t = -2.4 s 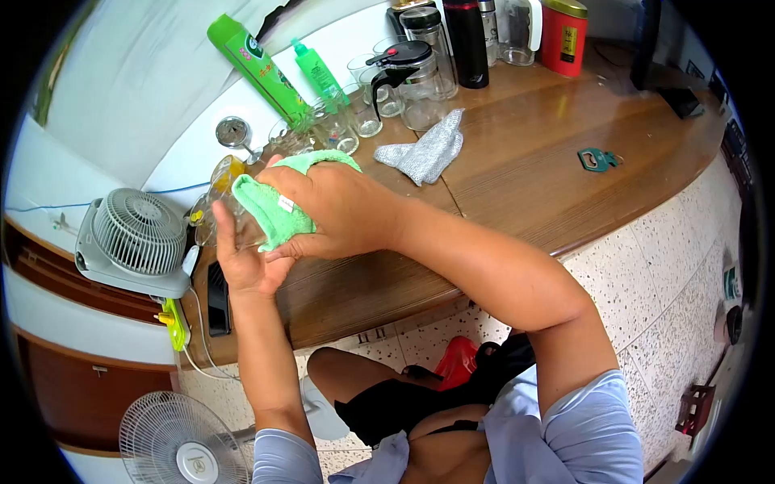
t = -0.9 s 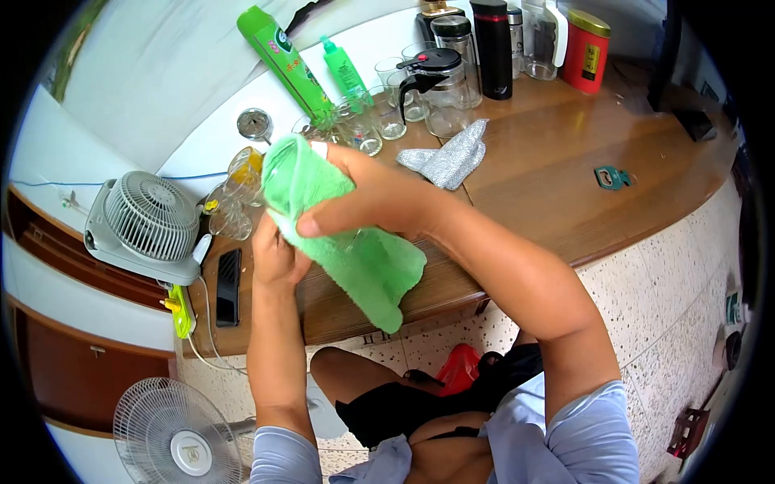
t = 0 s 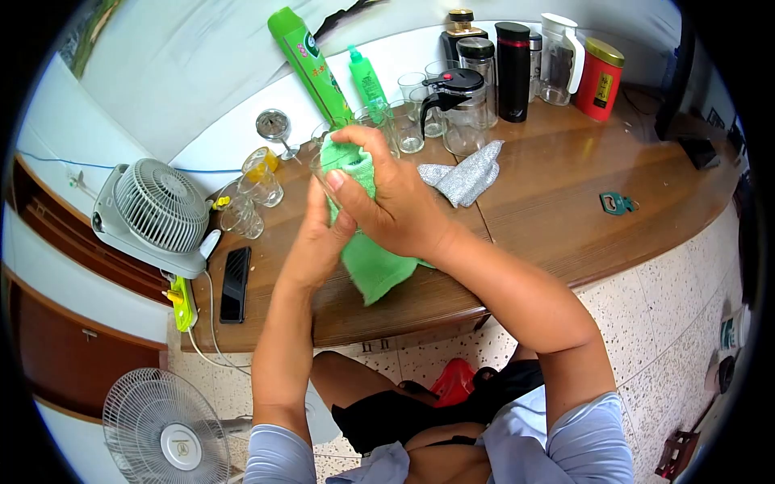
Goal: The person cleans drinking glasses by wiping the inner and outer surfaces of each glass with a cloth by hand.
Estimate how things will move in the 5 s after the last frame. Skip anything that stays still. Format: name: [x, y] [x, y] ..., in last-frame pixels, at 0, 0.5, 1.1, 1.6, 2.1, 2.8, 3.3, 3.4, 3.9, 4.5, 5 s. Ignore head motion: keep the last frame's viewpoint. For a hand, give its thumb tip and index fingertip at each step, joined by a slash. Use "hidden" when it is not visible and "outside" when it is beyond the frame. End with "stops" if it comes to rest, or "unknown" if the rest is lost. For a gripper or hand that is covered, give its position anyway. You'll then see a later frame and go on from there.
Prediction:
green cleaning cloth: [366, 240] [357, 240] [322, 233] [333, 252] [327, 237] [331, 255] [349, 252] [346, 253] [332, 246] [327, 257] [326, 241]
clear drinking glass: [332, 173] [344, 166] [347, 173] [338, 201] [338, 218] [333, 216] [349, 191] [346, 193] [340, 224] [327, 205] [335, 226]
left hand: [346, 203]/[337, 156] [319, 181]/[353, 171] [265, 209]/[293, 176] [285, 183]/[337, 166] [280, 183]/[343, 169] [278, 180]/[345, 172] [306, 183]/[364, 178] [305, 186]/[356, 173] [293, 178]/[351, 176] [275, 180]/[341, 165] [280, 176]/[338, 171]
right hand: [333, 181]/[349, 133] [336, 193]/[338, 140] [349, 220]/[347, 114] [343, 241]/[328, 144] [342, 247]/[307, 175] [344, 248]/[311, 168] [349, 228]/[323, 151] [346, 231]/[321, 150] [346, 259]/[307, 186] [342, 243]/[312, 150] [343, 254]/[302, 176]

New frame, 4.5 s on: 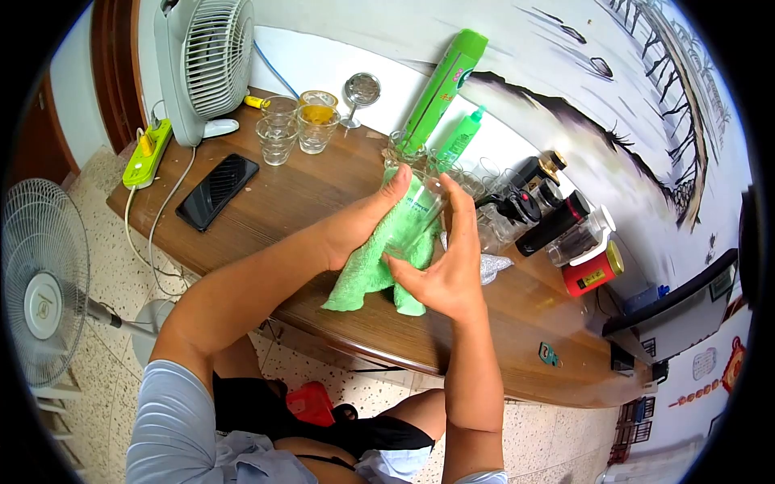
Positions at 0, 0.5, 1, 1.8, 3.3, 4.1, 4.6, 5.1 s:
green cleaning cloth: [374, 255] [373, 238] [375, 242] [374, 244] [386, 255] [385, 251] [369, 237] [381, 250]
clear drinking glass: [415, 219] [397, 236] [401, 238] [395, 249] [421, 232] [429, 228] [390, 240] [411, 238]
left hand: [402, 163]/[443, 199] [394, 158]/[426, 196] [405, 176]/[424, 194] [409, 179]/[426, 198] [428, 207]/[430, 208] [422, 192]/[435, 207] [388, 152]/[426, 194] [419, 188]/[429, 198]
right hand: [394, 255]/[448, 174] [379, 260]/[420, 182] [384, 259]/[422, 177] [381, 264]/[412, 181] [411, 247]/[448, 176] [407, 245]/[457, 180] [381, 267]/[404, 186] [402, 254]/[430, 175]

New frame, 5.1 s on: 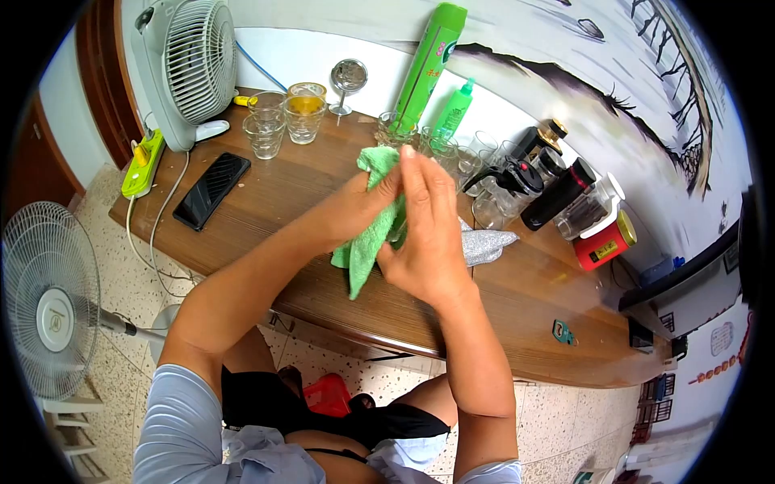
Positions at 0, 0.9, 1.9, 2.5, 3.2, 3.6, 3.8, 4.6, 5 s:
green cleaning cloth: [371, 231] [377, 236] [360, 225] [377, 236] [353, 218] [375, 230] [357, 218] [351, 219] [378, 236]
clear drinking glass: [398, 215] [413, 203] [381, 224] [423, 201] [380, 203] [406, 208] [376, 219] [381, 200] [414, 203]
left hand: [401, 162]/[418, 174] [402, 172]/[420, 187] [390, 150]/[409, 169] [408, 174]/[423, 191] [361, 120]/[420, 163] [397, 164]/[417, 181] [367, 130]/[406, 169] [362, 121]/[421, 161] [412, 179]/[419, 186]
right hand: [392, 233]/[406, 146] [403, 222]/[435, 145] [381, 240]/[383, 153] [407, 219]/[446, 148] [378, 235]/[413, 152] [399, 227]/[424, 151] [375, 244]/[385, 163] [374, 234]/[412, 147] [401, 224]/[432, 147]

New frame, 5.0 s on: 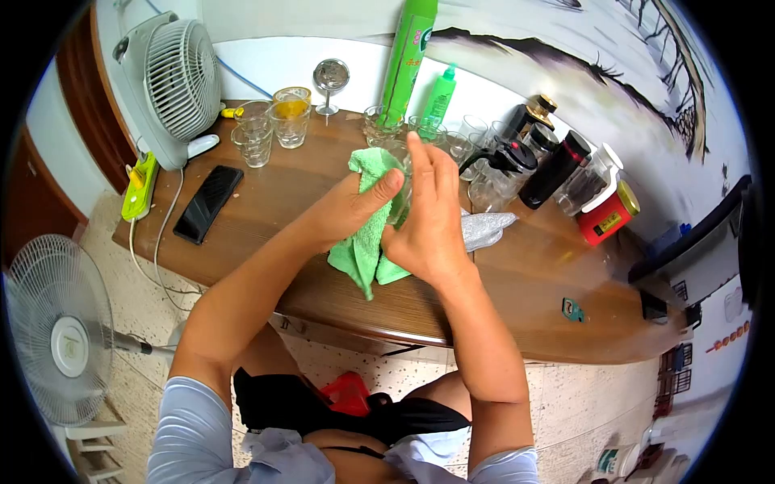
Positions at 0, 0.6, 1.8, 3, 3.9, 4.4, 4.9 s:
green cleaning cloth: [371, 230] [353, 218] [341, 212] [353, 217] [331, 212] [377, 229] [349, 215]
clear drinking glass: [402, 194] [386, 193] [371, 208] [376, 215] [365, 201] [370, 208] [374, 216]
left hand: [396, 169]/[408, 176] [373, 141]/[404, 166] [350, 141]/[374, 153] [362, 135]/[401, 166] [331, 119]/[390, 147] [402, 177]/[403, 172] [354, 130]/[396, 160]
right hand: [393, 215]/[412, 136] [373, 215]/[415, 142] [369, 228]/[390, 156] [372, 223]/[399, 157] [367, 229]/[409, 153] [399, 206]/[429, 149] [370, 225]/[397, 158]

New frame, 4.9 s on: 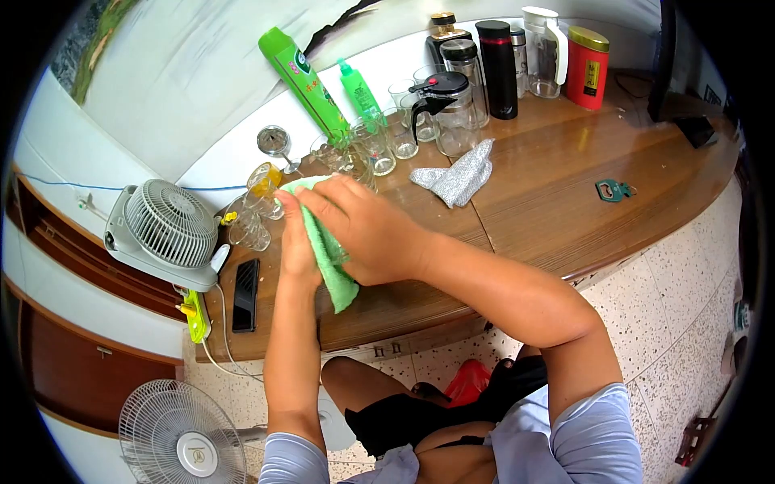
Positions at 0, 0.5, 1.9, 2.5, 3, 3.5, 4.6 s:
green cleaning cloth: [321, 249] [335, 247] [350, 246] [333, 253] [322, 251] [345, 255] [316, 254]
clear drinking glass: [333, 240] [344, 233] [351, 213] [337, 220] [335, 235] hidden hidden
left hand: [271, 192]/[335, 180] [295, 190]/[340, 186] [322, 194]/[355, 184] [297, 191]/[342, 182] [281, 193]/[330, 182] [310, 196]/[346, 187] [300, 200]/[312, 190]
right hand: [334, 249]/[302, 191] [340, 236]/[308, 181] [352, 218]/[316, 157] [342, 234]/[297, 175] [344, 256]/[288, 202] [346, 215]/[316, 152] [351, 265]/[304, 191]

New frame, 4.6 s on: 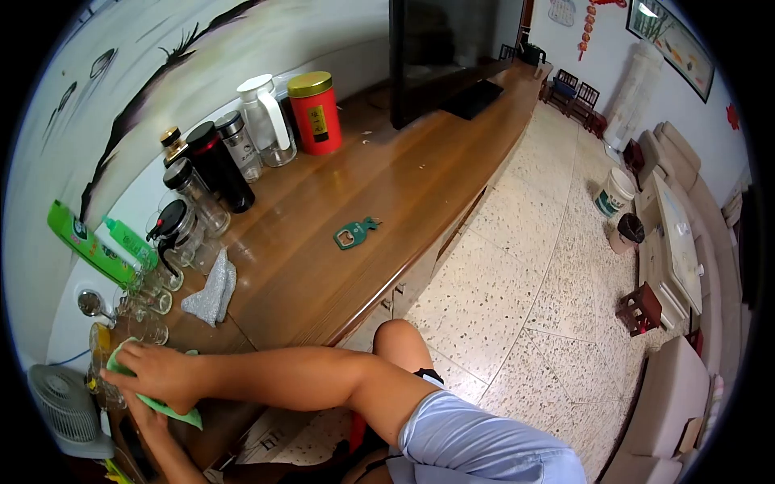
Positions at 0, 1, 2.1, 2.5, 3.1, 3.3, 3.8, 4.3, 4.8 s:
green cleaning cloth: [153, 401] [139, 380] [145, 403] [151, 403] [138, 404] [143, 400] [140, 401] [142, 397] [133, 408]
clear drinking glass: hidden [126, 353] [134, 384] [132, 376] [137, 399] [133, 384] [137, 396] [130, 373] [135, 404]
left hand: [119, 364]/[126, 348] [94, 350]/[123, 323] [109, 380]/[124, 352] [107, 376]/[130, 344] [91, 377]/[119, 348] [100, 374]/[125, 342] [97, 374]/[123, 346] [102, 373]/[129, 346] [87, 381]/[114, 351]
right hand: [168, 406]/[109, 370] [144, 377]/[94, 329] [148, 390]/[102, 367] [146, 389]/[100, 360] [158, 401]/[102, 386] [152, 392]/[98, 367] [159, 402]/[99, 381] [147, 388]/[98, 349] [160, 405]/[104, 393]

